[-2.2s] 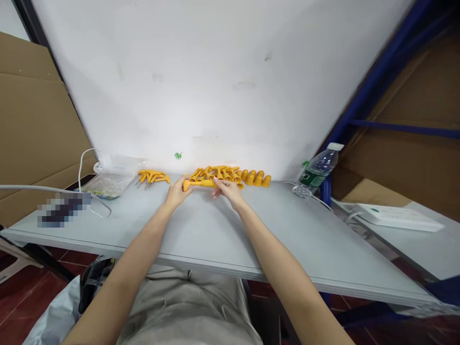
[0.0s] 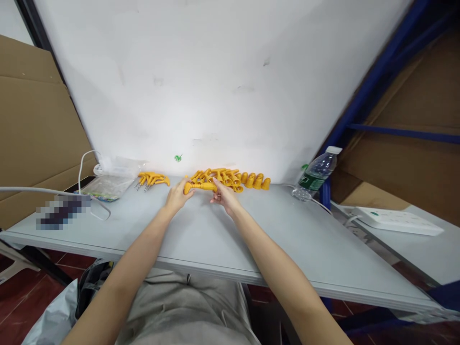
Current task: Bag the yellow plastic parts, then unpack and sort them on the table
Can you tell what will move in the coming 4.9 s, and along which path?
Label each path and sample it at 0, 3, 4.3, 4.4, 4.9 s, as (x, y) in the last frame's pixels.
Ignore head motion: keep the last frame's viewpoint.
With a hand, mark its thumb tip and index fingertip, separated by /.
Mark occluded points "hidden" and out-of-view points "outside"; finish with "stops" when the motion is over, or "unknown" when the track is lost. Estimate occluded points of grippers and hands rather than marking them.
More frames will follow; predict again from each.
yellow T-handle corkscrew: hidden hidden (167, 176) (167, 179) (177, 191)
left hand: (192, 190)/(191, 183) (100, 183)/(92, 176) (172, 172)/(164, 170) (173, 174)/(165, 173) (175, 185)/(171, 182)
right hand: (211, 177)/(213, 187) (236, 187)/(236, 177) (237, 190)/(236, 180) (237, 190)/(237, 181) (251, 190)/(250, 184)

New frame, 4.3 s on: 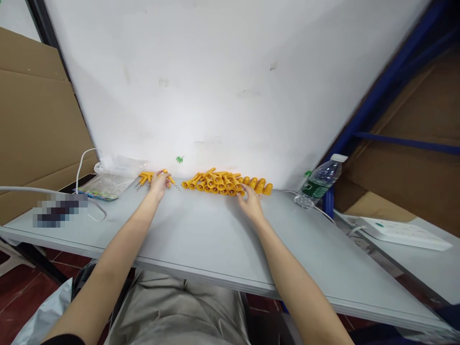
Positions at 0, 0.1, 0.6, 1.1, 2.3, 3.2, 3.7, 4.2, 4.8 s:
yellow T-handle corkscrew: (167, 177) (168, 181) (177, 193) (181, 198) (185, 190) (190, 192) stops
yellow plastic sleeve: hidden hidden (251, 189) (249, 189) (215, 192) (210, 193) stops
left hand: (172, 173)/(165, 171) (173, 175)/(166, 174) (175, 186)/(171, 184) (177, 201)/(179, 197) (181, 193)/(184, 188) (188, 194)/(192, 189) (188, 194)/(192, 188) (191, 194)/(192, 188) (192, 194)/(191, 188)
right hand: (238, 194)/(238, 184) (238, 194)/(238, 185) (252, 195)/(252, 188) (249, 191)/(246, 187) (217, 195)/(215, 187) (215, 188)/(215, 200) (214, 191)/(213, 192) (215, 187)/(213, 195) (214, 186)/(216, 200)

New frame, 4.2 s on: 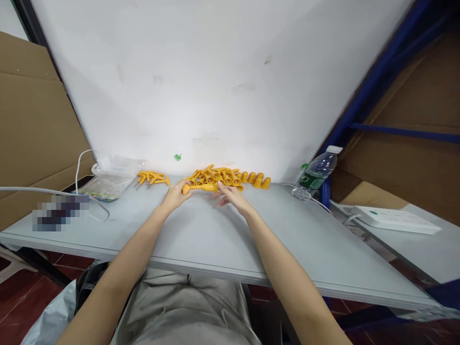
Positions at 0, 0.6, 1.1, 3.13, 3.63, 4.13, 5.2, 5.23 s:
right hand: (214, 183)/(213, 191) (213, 182)/(216, 196) (211, 189)/(210, 185) (226, 190)/(220, 182) (237, 189)/(234, 179) (241, 187)/(239, 178) (260, 189)/(260, 184) (260, 190)/(260, 184)

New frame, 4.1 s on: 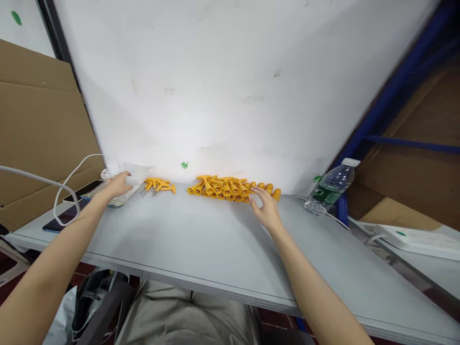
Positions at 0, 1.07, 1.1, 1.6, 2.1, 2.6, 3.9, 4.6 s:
yellow T-handle corkscrew: hidden (162, 171) (161, 171) (177, 183) (188, 189) (190, 188) (197, 194) (197, 195)
yellow plastic sleeve: hidden (268, 197) (268, 197) (264, 195) (270, 183) (222, 189) (216, 196) (218, 196)
left hand: (133, 185)/(131, 176) (165, 175)/(162, 168) (164, 173)/(160, 167) (180, 181)/(174, 178) (186, 188)/(186, 180) (188, 190)/(185, 180) (197, 199)/(199, 190) (200, 201)/(201, 193)
right hand: (250, 198)/(248, 189) (270, 201)/(269, 195) (270, 202)/(269, 195) (261, 196)/(261, 193) (264, 183)/(263, 179) (223, 194)/(226, 188) (221, 194)/(219, 199) (224, 187)/(229, 207)

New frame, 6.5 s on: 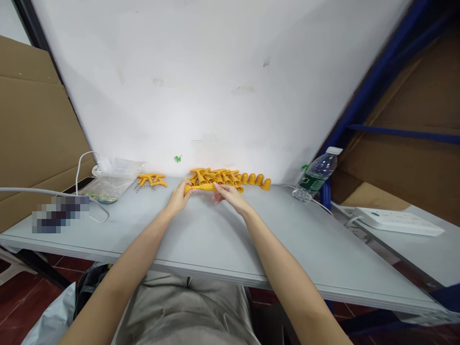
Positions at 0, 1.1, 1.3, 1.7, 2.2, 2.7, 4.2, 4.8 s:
yellow T-handle corkscrew: (190, 188) (191, 188) (189, 184) (194, 161) hidden hidden hidden hidden
yellow plastic sleeve: (208, 187) (208, 189) (206, 186) (201, 171) hidden hidden hidden hidden
left hand: (194, 189)/(192, 186) (194, 192)/(193, 186) (193, 189)/(190, 180) (178, 181)/(175, 176) (177, 183)/(177, 178) (179, 186)/(181, 182) (176, 188)/(179, 185) (163, 184)/(165, 180)
right hand: (212, 183)/(214, 195) (212, 183)/(206, 190) (209, 181)/(205, 184) (197, 172)/(197, 165) (191, 182)/(190, 176) (198, 173)/(200, 165) (254, 195)/(256, 191) (256, 193)/(256, 188)

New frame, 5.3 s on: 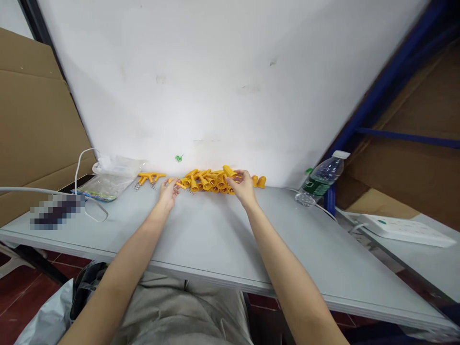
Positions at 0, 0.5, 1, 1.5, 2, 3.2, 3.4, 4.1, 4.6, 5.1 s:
yellow T-handle corkscrew: (175, 183) (180, 186) (179, 186) (179, 186) hidden (194, 187) (193, 187) (194, 188) (194, 187) (198, 167)
yellow plastic sleeve: (229, 172) (205, 190) (206, 192) (206, 191) (209, 187) (214, 189) (213, 188) (210, 189) (210, 189) (212, 176)
right hand: (226, 177)/(232, 171) (207, 195)/(206, 185) (209, 196)/(207, 186) (208, 195)/(207, 186) (211, 191)/(211, 183) (217, 178)/(218, 196) (217, 179)/(213, 190) (214, 182)/(212, 192) (212, 185)/(213, 193) (212, 172)/(214, 172)

